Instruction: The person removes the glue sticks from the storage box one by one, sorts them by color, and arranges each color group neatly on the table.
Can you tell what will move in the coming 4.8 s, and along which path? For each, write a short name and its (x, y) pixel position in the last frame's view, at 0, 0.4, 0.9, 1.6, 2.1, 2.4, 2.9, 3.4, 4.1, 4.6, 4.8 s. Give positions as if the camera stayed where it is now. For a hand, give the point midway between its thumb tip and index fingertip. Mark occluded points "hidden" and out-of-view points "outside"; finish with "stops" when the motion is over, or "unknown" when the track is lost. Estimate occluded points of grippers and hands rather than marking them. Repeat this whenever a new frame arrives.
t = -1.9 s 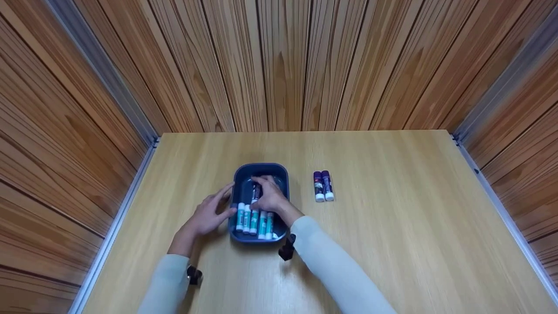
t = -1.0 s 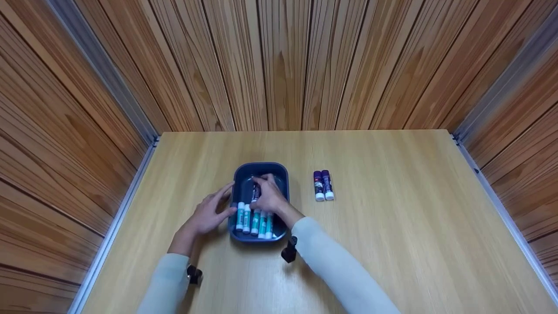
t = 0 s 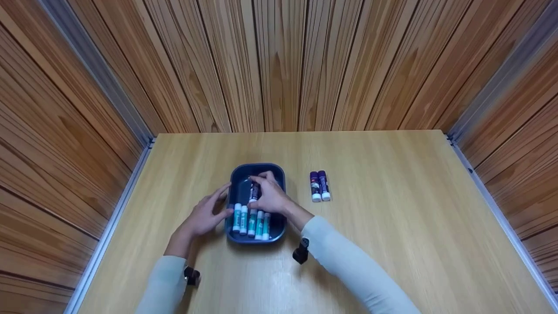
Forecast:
purple glue stick: (254, 192) (258, 191) (264, 187) (285, 179) (301, 177) (312, 176) (328, 177) (333, 183) stops
right hand: (254, 190) (256, 190) (262, 187) (284, 178) (302, 177) (314, 176) (329, 177) (334, 182) stops

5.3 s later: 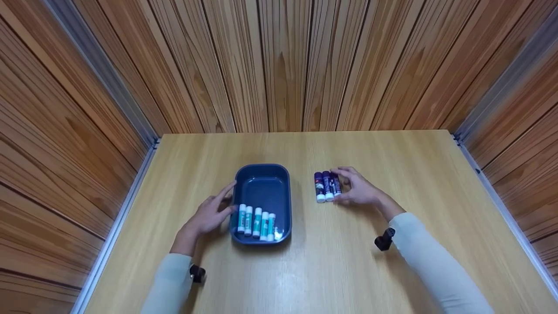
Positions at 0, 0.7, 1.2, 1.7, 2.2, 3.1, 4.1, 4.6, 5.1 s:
right hand: (337, 184) (331, 187) (317, 191) (291, 198) (265, 207) (247, 212) (244, 218) stops

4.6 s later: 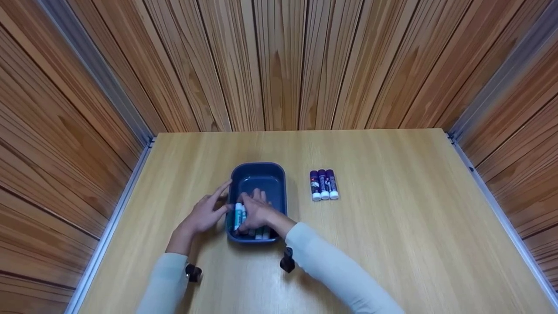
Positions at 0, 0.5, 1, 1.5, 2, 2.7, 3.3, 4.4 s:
green and white glue stick: (243, 216) (244, 216) (244, 215) (242, 209) (248, 208) (265, 202) (285, 196) (318, 204)
right hand: (241, 217) (241, 217) (241, 216) (244, 210) (250, 207) (268, 203) (288, 197) (322, 205)

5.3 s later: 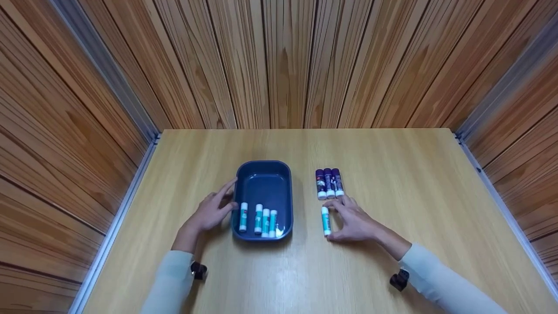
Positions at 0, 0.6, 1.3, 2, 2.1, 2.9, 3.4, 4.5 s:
right hand: (328, 223) (328, 222) (326, 207) (293, 203) (287, 203) (260, 204) (251, 210) (246, 217)

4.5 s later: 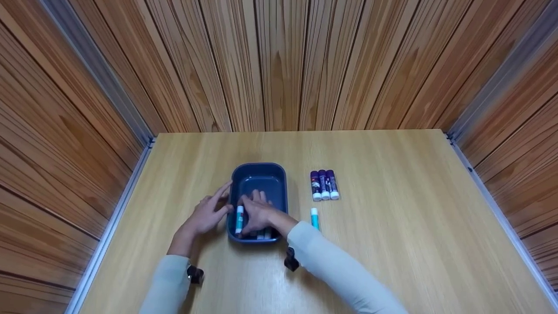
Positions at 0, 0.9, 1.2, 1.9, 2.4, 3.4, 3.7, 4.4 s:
green and white glue stick: (239, 219) (240, 210) (244, 210) (250, 214) (261, 212) (302, 209) (315, 210) (322, 219)
right hand: (241, 219) (242, 212) (245, 211) (252, 214) (263, 212) (304, 210) (317, 212) (323, 220)

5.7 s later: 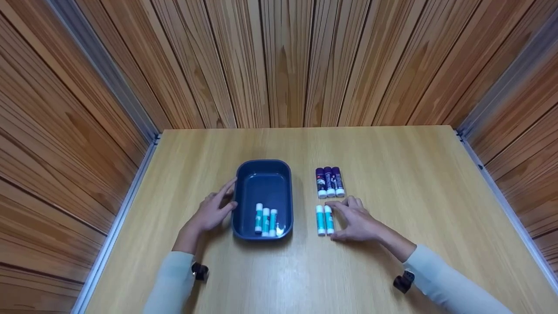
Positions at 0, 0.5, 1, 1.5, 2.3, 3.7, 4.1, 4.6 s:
green and white glue stick: (266, 222) (266, 222) (266, 222) (266, 222) (266, 222) (250, 221) stops
right hand: (331, 221) (330, 211) (315, 203) (287, 204) (257, 206) (247, 219) stops

